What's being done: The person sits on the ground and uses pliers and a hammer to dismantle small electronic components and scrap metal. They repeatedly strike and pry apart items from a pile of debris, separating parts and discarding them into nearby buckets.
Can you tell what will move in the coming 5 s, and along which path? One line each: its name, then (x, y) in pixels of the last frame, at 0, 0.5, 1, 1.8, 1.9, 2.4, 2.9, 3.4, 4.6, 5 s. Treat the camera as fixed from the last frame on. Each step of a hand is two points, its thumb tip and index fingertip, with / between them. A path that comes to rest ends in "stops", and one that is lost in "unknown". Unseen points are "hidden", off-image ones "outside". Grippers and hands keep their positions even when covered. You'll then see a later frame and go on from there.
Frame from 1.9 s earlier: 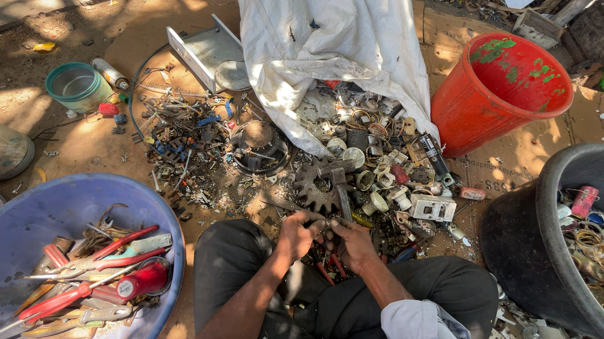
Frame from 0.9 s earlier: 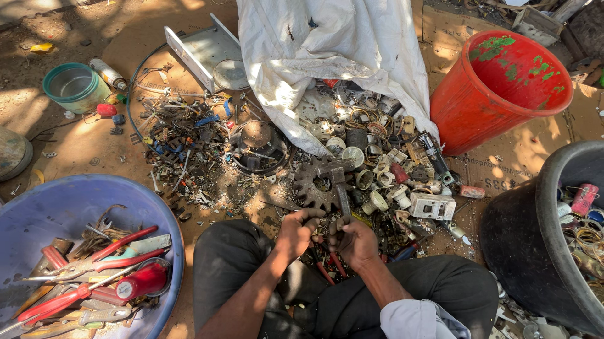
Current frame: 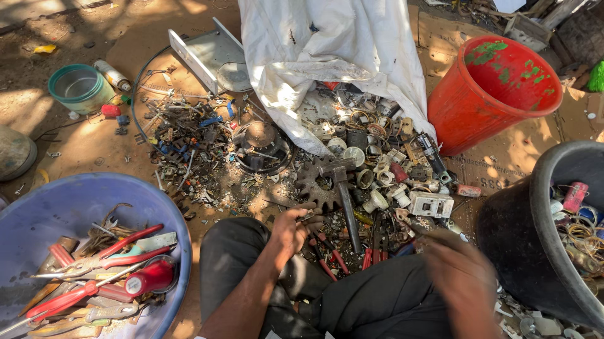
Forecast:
small yellow-handled screwdriver: (362, 218) (362, 218) (356, 219) (344, 221) (327, 232) (320, 243) (320, 241) (320, 240) (321, 240) (324, 244)
small dark electrical component: (307, 217) (316, 221) (290, 211) (296, 207) (305, 215) (303, 234) (305, 231) stops
left hand: (303, 210)/(313, 205) (302, 218)/(316, 209) (282, 207)/(288, 198) (300, 209)/(302, 198) (305, 215)/(310, 206) (301, 226)/(308, 226) (300, 225)/(308, 224) (303, 220)/(313, 221) (306, 224)/(314, 217) (305, 223)/(314, 214)
right hand: (442, 253)/(435, 239) (512, 307)/(522, 300) (358, 213)/(356, 212) (348, 234)/(350, 225) (334, 245)/(332, 235) (325, 253)/(326, 246) (326, 248)/(322, 248) (329, 244)/(322, 251) stops

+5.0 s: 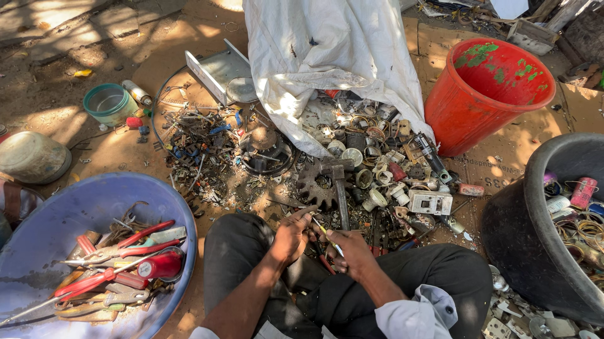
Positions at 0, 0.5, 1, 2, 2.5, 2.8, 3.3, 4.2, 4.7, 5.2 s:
left hand: (307, 215)/(316, 207) (304, 210)/(316, 204) (308, 214)/(318, 209) (307, 213)/(318, 208) (304, 213)/(315, 213) (300, 213)/(310, 216) (301, 212)/(306, 218) (301, 212)/(306, 219) (306, 216)/(314, 226) (308, 219)/(314, 228)
right hand: (330, 233)/(324, 242) (332, 227)/(324, 238) (334, 228)/(325, 239) (323, 236)/(327, 233) (324, 238)/(324, 234) (323, 238)/(320, 238) (320, 237)/(313, 235) (321, 236)/(314, 235) (324, 238)/(318, 243) (320, 240)/(318, 246)

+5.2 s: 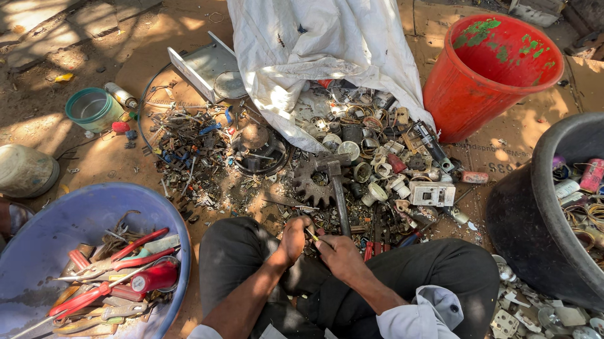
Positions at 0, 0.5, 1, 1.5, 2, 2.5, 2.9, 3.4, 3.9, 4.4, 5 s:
small yellow-handled screwdriver: (315, 238) (314, 237) (314, 233) (320, 235) (321, 238) (326, 236) (322, 230) (320, 233) (324, 229) stops
right hand: (316, 242)/(315, 247) (316, 244)/(319, 247) (322, 247)/(319, 231) (322, 250)/(321, 231) (325, 243)/(325, 246) (325, 241)/(335, 232) (330, 240)/(331, 234) (329, 239)/(330, 234) (329, 237)/(331, 228) (334, 232)/(337, 226) (328, 240)/(333, 222)

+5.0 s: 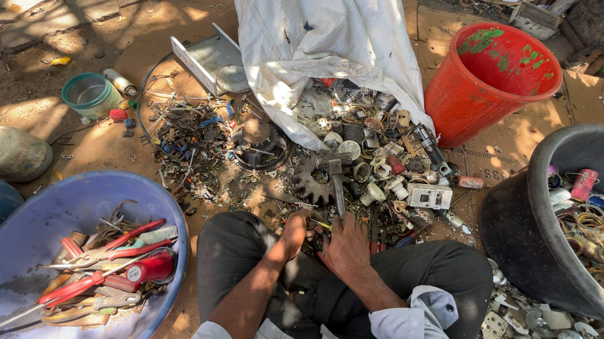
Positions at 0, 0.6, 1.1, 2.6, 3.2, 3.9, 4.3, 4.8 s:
small yellow-handled screwdriver: (326, 225) (330, 223) (322, 224) (319, 235) (325, 242) (317, 234) (315, 231) (323, 225)
right hand: (329, 237)/(335, 220) (333, 230)/(335, 219) (318, 228)/(319, 217) (319, 231)/(311, 239) (324, 228)/(314, 238) (318, 235)/(313, 240) (317, 233)/(312, 239) (316, 229)/(321, 220)

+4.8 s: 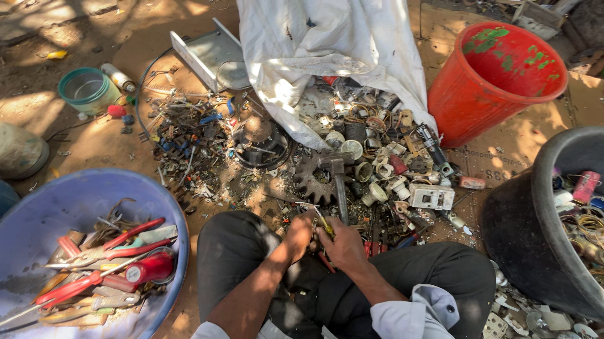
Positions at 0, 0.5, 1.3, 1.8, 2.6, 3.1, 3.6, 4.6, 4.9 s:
small yellow-handled screwdriver: (327, 226) (332, 217) (334, 216) (333, 216) (344, 209) (336, 214) (332, 217) (326, 220) (326, 220)
small dark electrical component: (312, 229) (316, 225) (318, 226) (319, 227) (326, 214) (320, 219) (317, 220) (314, 210) (314, 210)
left hand: (312, 209)/(319, 219) (314, 208)/(322, 219) (312, 206)/(321, 216) (314, 204)/(320, 218) (323, 212)/(326, 212) (315, 206)/(323, 211) (311, 208)/(320, 206) (311, 201)/(319, 198) (311, 202)/(319, 198)
right hand: (320, 230)/(324, 221) (325, 223)/(326, 224) (326, 225)/(324, 221) (326, 226)/(324, 223) (332, 218)/(333, 217) (327, 220)/(328, 218) stops

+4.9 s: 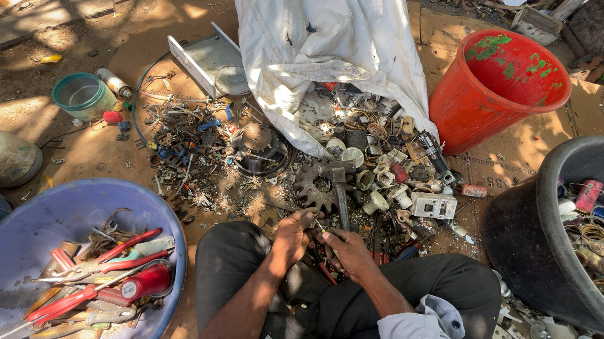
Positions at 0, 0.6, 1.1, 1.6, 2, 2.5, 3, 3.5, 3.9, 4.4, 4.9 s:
left hand: (309, 213)/(318, 209) (306, 216)/(320, 214) (313, 222)/(319, 218) (309, 227)/(317, 217) (309, 226)/(315, 216) (310, 226)/(316, 216) (309, 226)/(314, 215) (308, 226)/(314, 215) (302, 224)/(313, 214) (306, 224)/(313, 216) (308, 223)/(315, 216)
right hand: (326, 234)/(319, 240) (327, 237)/(321, 241) (322, 244)/(324, 237) (330, 242)/(337, 241) (329, 240)/(339, 235) (331, 241)/(340, 232) (329, 241)/(339, 236) (332, 242)/(341, 228) stops

